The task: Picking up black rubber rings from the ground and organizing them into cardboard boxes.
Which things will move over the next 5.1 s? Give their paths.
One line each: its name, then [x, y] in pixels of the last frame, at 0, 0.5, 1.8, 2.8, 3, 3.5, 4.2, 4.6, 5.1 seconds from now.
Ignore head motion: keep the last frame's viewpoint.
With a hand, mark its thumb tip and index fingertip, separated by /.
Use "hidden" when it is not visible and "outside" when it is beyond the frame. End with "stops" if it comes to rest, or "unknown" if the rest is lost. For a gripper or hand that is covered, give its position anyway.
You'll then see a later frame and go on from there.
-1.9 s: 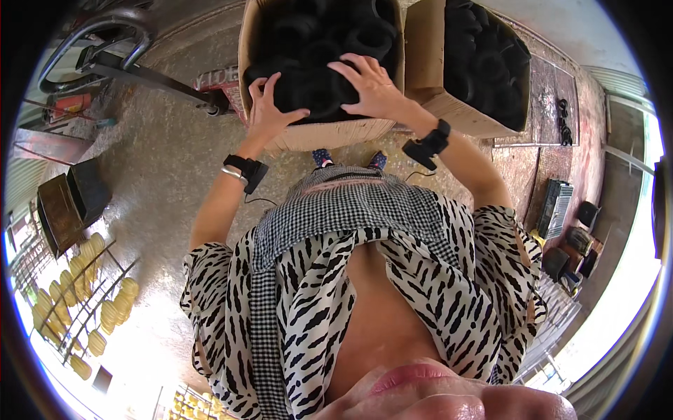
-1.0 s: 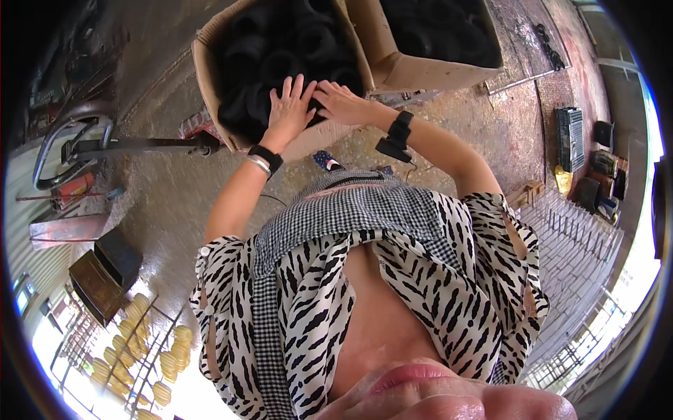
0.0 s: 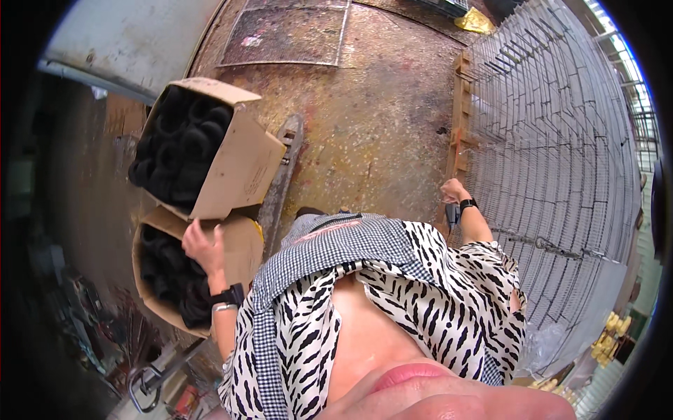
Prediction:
left hand: [217, 228]/[196, 218] [302, 62]/[300, 58] [264, 43]/[261, 47] outside outside outside outside outside outside
right hand: [443, 188]/[442, 191] [413, 89]/[412, 90] [401, 32]/[401, 34] outside outside outside outside outside outside

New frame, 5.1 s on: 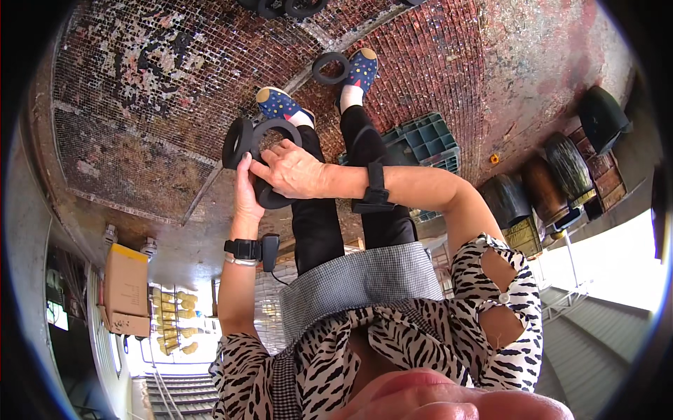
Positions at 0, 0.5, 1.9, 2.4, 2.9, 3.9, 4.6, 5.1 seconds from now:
bunch of black rubber rings: [263, 157] [268, 168] [250, 194] [252, 188] [257, 188] [271, 180] [232, 270] [54, 225]
black rubber ring: [331, 68] [331, 68] [394, 4] [324, 25] [337, 16] [333, 33] [310, 85] [210, 49]
left hand: [243, 152]/[262, 144] [242, 164]/[256, 152] [231, 186]/[245, 187] [237, 177]/[253, 180] [247, 177]/[261, 181] [253, 170]/[267, 158] [236, 193]/[242, 168] [133, 151]/[167, 108]
right hand: [271, 177]/[257, 165] [297, 197]/[270, 176] [386, 6]/outside [325, 24]/[311, 2] [329, 3]/outside [316, 14]/[323, 3] [289, 82]/[286, 58] [177, 59]/[172, 34]

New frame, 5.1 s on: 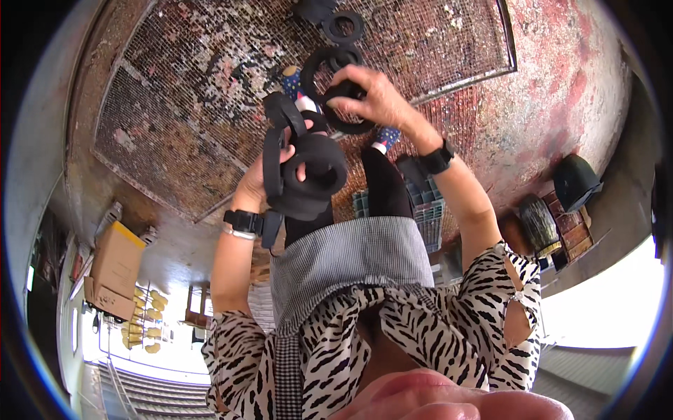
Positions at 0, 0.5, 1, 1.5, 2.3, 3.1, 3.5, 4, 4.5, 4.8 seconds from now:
bunch of black rubber rings: [301, 163] [264, 164] [266, 149] [264, 138] [270, 135] [277, 128] [293, 154] [280, 159] [277, 156] [282, 152]
small stack of black rubber rings: [348, 57] [348, 57] [348, 57] [348, 57] [348, 57] [348, 57] [358, 62] [356, 11] [350, 4] [325, 16]
black rubber ring: [345, 105] [278, 97] [292, 101] [273, 107] [268, 104] hidden hidden hidden hidden hidden
left hand: [296, 145]/[313, 128] [252, 134]/[277, 139] [261, 137]/[274, 115] [262, 136]/[268, 125] [261, 129]/[265, 120] [276, 130]/[284, 124] [269, 151]/[277, 144] [258, 163]/[267, 156] [258, 159]/[267, 152] [260, 164]/[270, 158]
right hand: [336, 106]/[335, 88] [290, 128]/[278, 119] [304, 131]/[288, 123] [340, 54]/[337, 47] [350, 65]/[360, 47] [292, 156]/[295, 119] [348, 78]/[355, 71] [340, 33]/[353, 21] [341, 9]/outside [324, 36]/[336, 22]

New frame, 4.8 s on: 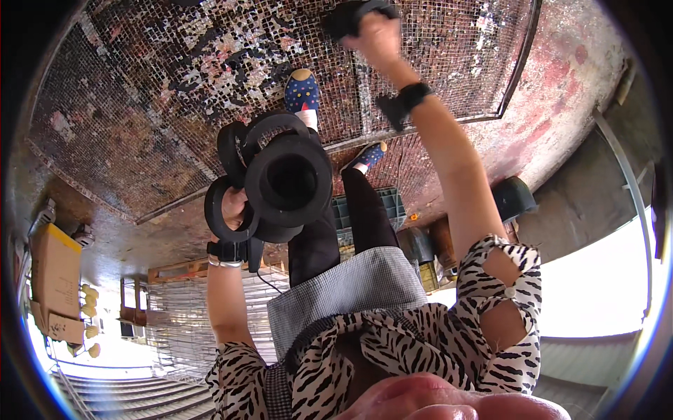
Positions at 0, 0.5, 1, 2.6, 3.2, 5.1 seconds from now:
bunch of black rubber rings: [273, 178] [232, 203] [273, 197] [191, 360] [159, 355] [82, 365]
small stack of black rubber rings: [355, 19] [317, 12] outside hidden hidden hidden
left hand: [247, 193]/[255, 183] [220, 221]/[229, 208] [260, 226]/[268, 213] [201, 356]/[198, 346] [166, 355]/[164, 348] [78, 347]/[76, 344]
right hand: [345, 41]/[365, 30] [294, 22]/outside outside unknown

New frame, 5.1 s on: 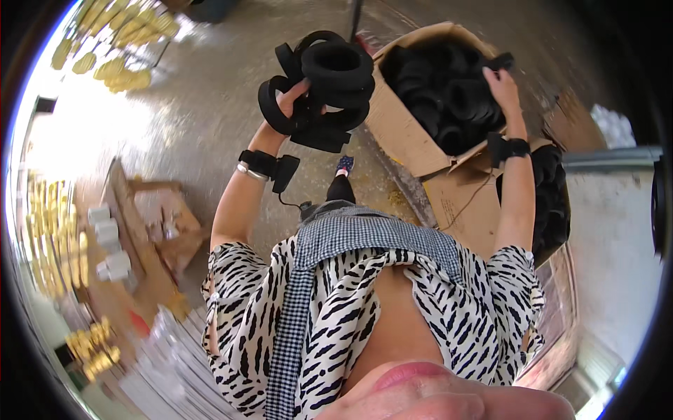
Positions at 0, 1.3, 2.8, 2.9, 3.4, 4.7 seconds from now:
bunch of black rubber rings: [321, 89] [330, 100] [388, 112] [388, 112] [388, 112] hidden
small stack of black rubber rings: [486, 82] [384, 75] hidden hidden hidden hidden
left hand: [305, 98]/[309, 96] [340, 81]/[339, 79] [365, 92]/[358, 81] [377, 94]/[370, 80] [349, 80]/[348, 81] [375, 110]/[368, 88]
right hand: [482, 71]/[488, 72] [387, 63]/[394, 55] [372, 64]/[370, 54] [379, 67]/[377, 57] [382, 108]/[384, 88] [414, 114]/[427, 107]

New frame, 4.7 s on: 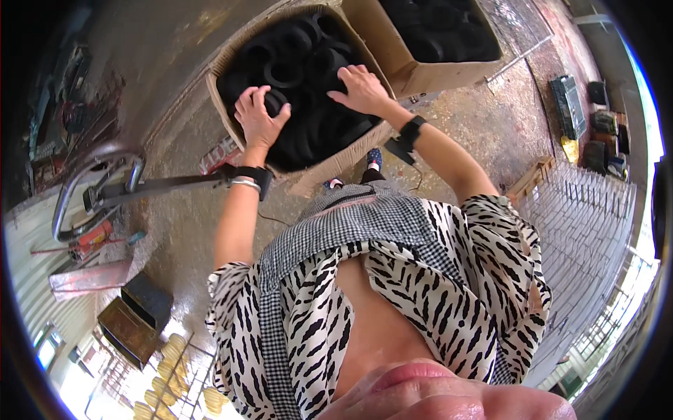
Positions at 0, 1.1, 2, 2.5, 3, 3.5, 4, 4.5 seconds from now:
red pallet jack with black handle: [219, 170] [219, 170] [219, 170] [219, 170] [219, 170] [463, 97] [480, 50] outside
left hand: [286, 105]/[268, 87] [298, 116]/[260, 89] [376, 138]/[363, 119] [338, 178]/[324, 166] [285, 178]/[277, 174] [293, 206]/[288, 204] [284, 193]/[280, 191] [325, 106]/[309, 80]
right hand: [332, 89]/[345, 76] [352, 79]/[354, 45] [517, 202]/[514, 206] [589, 103]/[586, 93] unknown

